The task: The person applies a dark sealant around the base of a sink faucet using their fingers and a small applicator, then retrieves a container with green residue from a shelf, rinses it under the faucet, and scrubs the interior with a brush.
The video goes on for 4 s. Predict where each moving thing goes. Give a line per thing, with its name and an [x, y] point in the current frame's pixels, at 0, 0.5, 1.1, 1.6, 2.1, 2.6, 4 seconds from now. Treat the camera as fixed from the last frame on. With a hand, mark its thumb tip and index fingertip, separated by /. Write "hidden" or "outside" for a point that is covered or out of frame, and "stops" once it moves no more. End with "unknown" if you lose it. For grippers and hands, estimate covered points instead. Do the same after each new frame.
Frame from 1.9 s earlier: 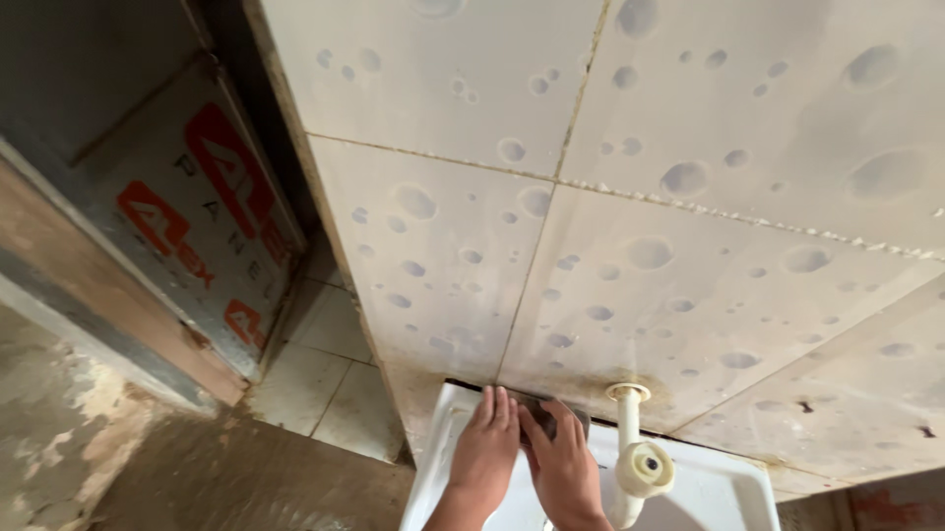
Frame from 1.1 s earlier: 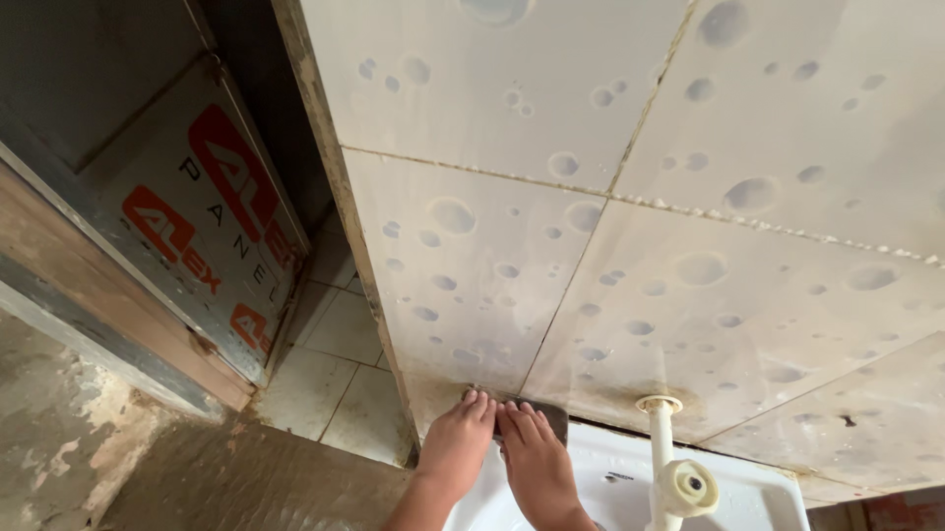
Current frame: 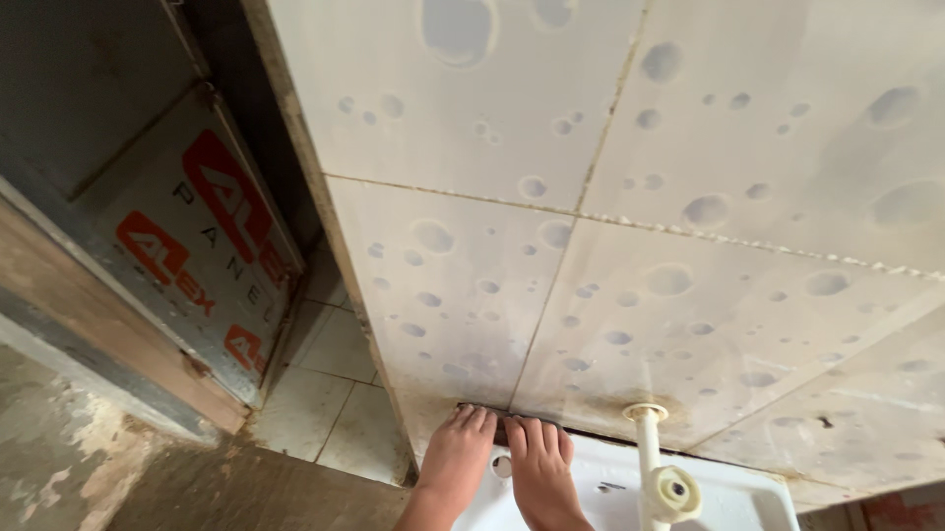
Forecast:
dark flat scrubbing pad: [506, 426] [534, 440] [568, 456] [564, 449] [573, 442] hidden [656, 475]
left hand: [480, 441]/[484, 417] [590, 458]/[594, 444] [551, 472]/[558, 446] [548, 465]/[549, 446] [560, 461]/[561, 441] [599, 458]/[598, 448] [634, 493]/[642, 466]
right hand: [516, 452]/[512, 417] [650, 456]/[648, 427] [582, 465]/[580, 442] [574, 461]/[569, 447] [589, 466]/[580, 443] [622, 470]/[626, 439] [671, 486]/[671, 458]

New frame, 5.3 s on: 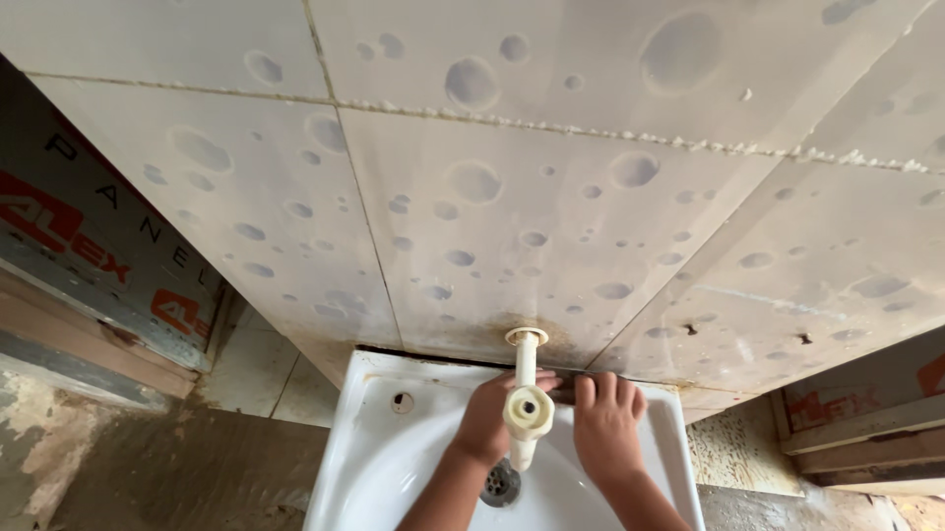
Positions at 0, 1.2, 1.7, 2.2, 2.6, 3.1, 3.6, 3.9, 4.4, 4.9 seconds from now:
dark flat scrubbing pad: [567, 389] [622, 393] [569, 366] [571, 357] [551, 374] [564, 374] [555, 372] [480, 367] [504, 371] [592, 379]
left hand: [539, 405]/[551, 384] [577, 422]/[589, 395] [513, 410]/[518, 383] [515, 385]/[526, 360] [491, 387]/[509, 362] [515, 390]/[530, 364] [516, 385]/[528, 366] [450, 379]/[465, 359] [472, 384]/[488, 355] [562, 380]/[571, 364]
right hand: [585, 409]/[583, 386] [633, 416]/[624, 391] [580, 399]/[563, 381] [581, 386]/[567, 363] [554, 395]/[553, 365] [550, 404]/[553, 369] [574, 397]/[568, 364] [505, 387]/[500, 368] [537, 391]/[525, 358] [611, 406]/[603, 360]

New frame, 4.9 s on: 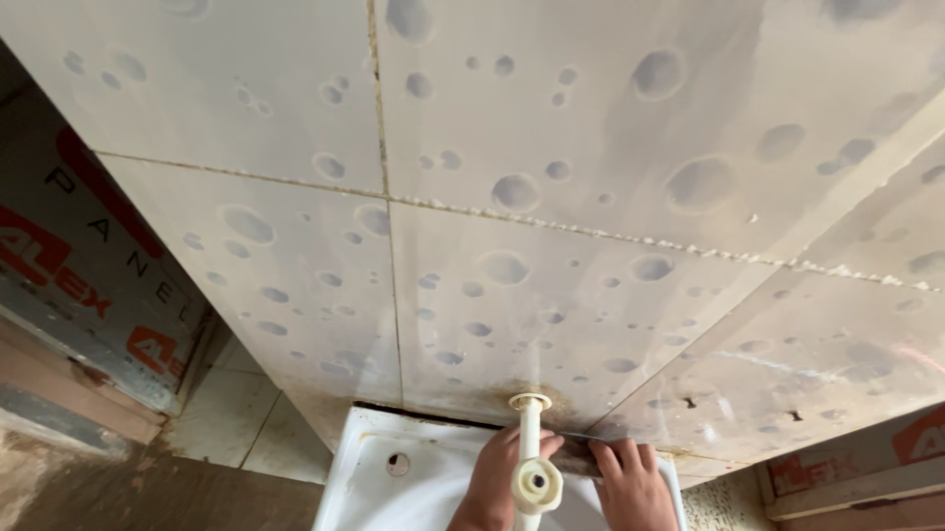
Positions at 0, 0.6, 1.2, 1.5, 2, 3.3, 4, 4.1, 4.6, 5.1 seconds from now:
dark flat scrubbing pad: [579, 456] [478, 437] [489, 429] [488, 438] [467, 455] [443, 465] [459, 463] [461, 464] [438, 497] [446, 478]
left hand: [548, 458]/[559, 440] [452, 458]/[466, 425] [464, 438]/[472, 423] [457, 441]/[467, 426] [432, 456]/[452, 434] [409, 471]/[426, 448] [423, 471]/[435, 453] [424, 466]/[436, 456] [414, 510]/[417, 488] [410, 479]/[416, 479]
right hand: [598, 485]/[591, 434] [508, 450]/[501, 430] [521, 451]/[518, 427] [509, 452]/[507, 430] [493, 476]/[492, 442] [481, 491]/[470, 462] [500, 499]/[487, 463] [501, 502]/[488, 461] [491, 528]/[469, 484] [487, 520]/[474, 477]

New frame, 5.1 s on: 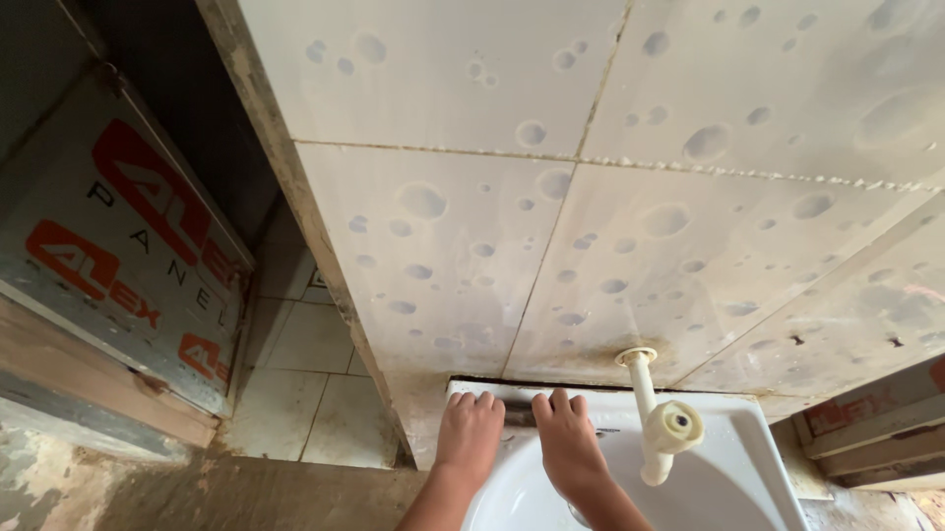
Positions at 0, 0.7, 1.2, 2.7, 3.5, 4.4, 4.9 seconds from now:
dark flat scrubbing pad: [518, 414] [664, 397] [677, 389] [695, 391] [701, 385] [694, 381] [704, 380]
left hand: [486, 421]/[492, 420] [625, 419]/[632, 394] [649, 398]/[649, 391] [674, 391]/[674, 382] [670, 389]/[675, 374] [668, 384]/[670, 373] [669, 400]/[677, 374]
right hand: [561, 443]/[542, 409] [693, 418]/[680, 393] [713, 406]/[698, 383] [716, 401]/[711, 380] [735, 401]/[718, 376] [726, 394]/[711, 366] [740, 399]/[720, 370]

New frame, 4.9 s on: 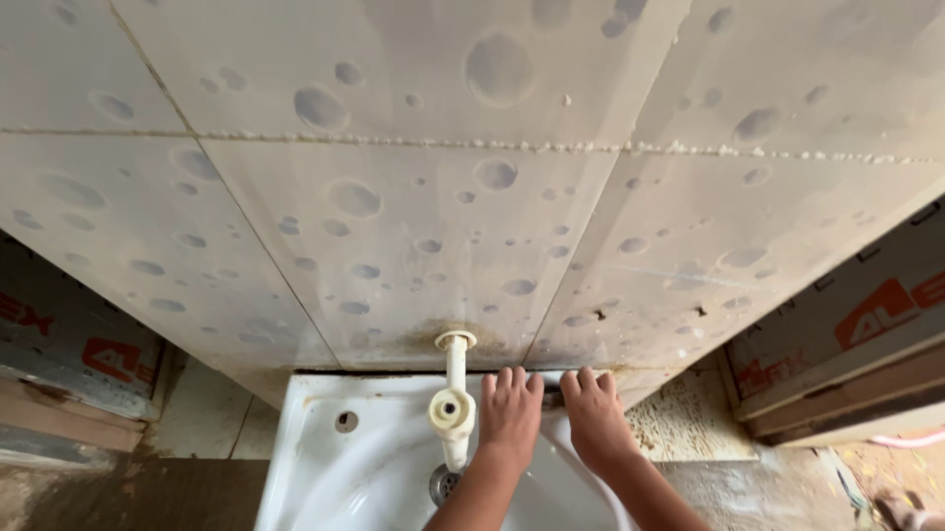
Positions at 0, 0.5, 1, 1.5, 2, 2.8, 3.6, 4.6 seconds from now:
dark flat scrubbing pad: [552, 395] [549, 401] [547, 405] [548, 399] [547, 408] [535, 407] [550, 421] [507, 426]
left hand: [517, 418]/[527, 390] [519, 408]/[526, 388] [517, 411]/[525, 389] [516, 413]/[526, 396] [513, 427]/[525, 398] [366, 435]/[378, 390] [368, 413]/[372, 403] [367, 412]/[372, 406]
right hand: [586, 414]/[568, 384] [582, 417]/[569, 394] [580, 418]/[566, 394] [583, 418]/[566, 394] [579, 424]/[563, 400] [501, 427]/[491, 384] [515, 434]/[498, 405] [471, 440]/[450, 402]

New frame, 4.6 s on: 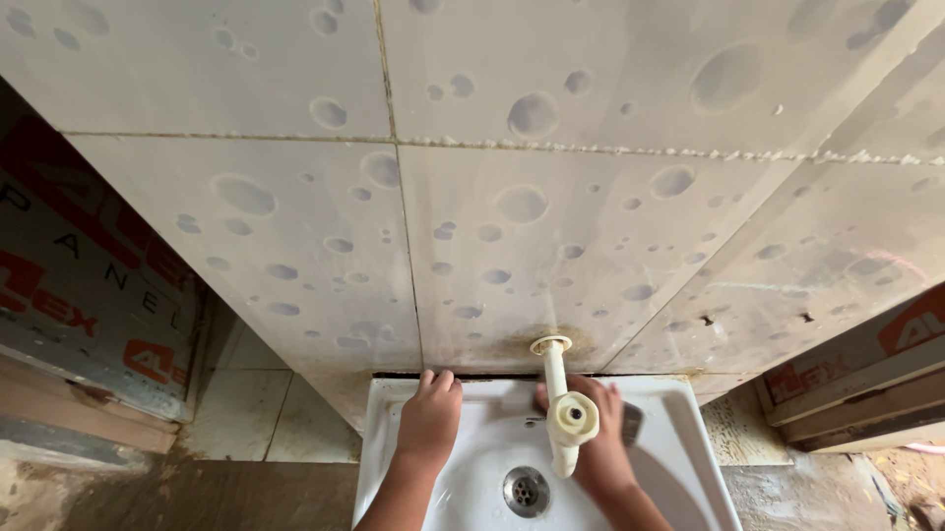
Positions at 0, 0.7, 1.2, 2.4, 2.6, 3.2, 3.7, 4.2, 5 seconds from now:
dark flat scrubbing pad: [598, 412] [607, 412] [554, 409] [465, 410] [507, 407] [466, 411] [473, 427] [492, 431] [465, 445]
left hand: [450, 398]/[454, 393] [454, 395]/[458, 391] [412, 394]/[409, 395] [402, 403]/[406, 396] [390, 408]/[389, 396] [392, 402]/[385, 399] [391, 405]/[384, 408] [397, 403]/[385, 416] [394, 401]/[392, 407]
right hand: [558, 426]/[539, 388] [570, 427]/[569, 394] [534, 427]/[528, 393] [445, 431]/[423, 393] [489, 427]/[471, 383] [442, 433]/[419, 394] [451, 444]/[437, 403] [471, 452]/[460, 402] [427, 455]/[421, 416]

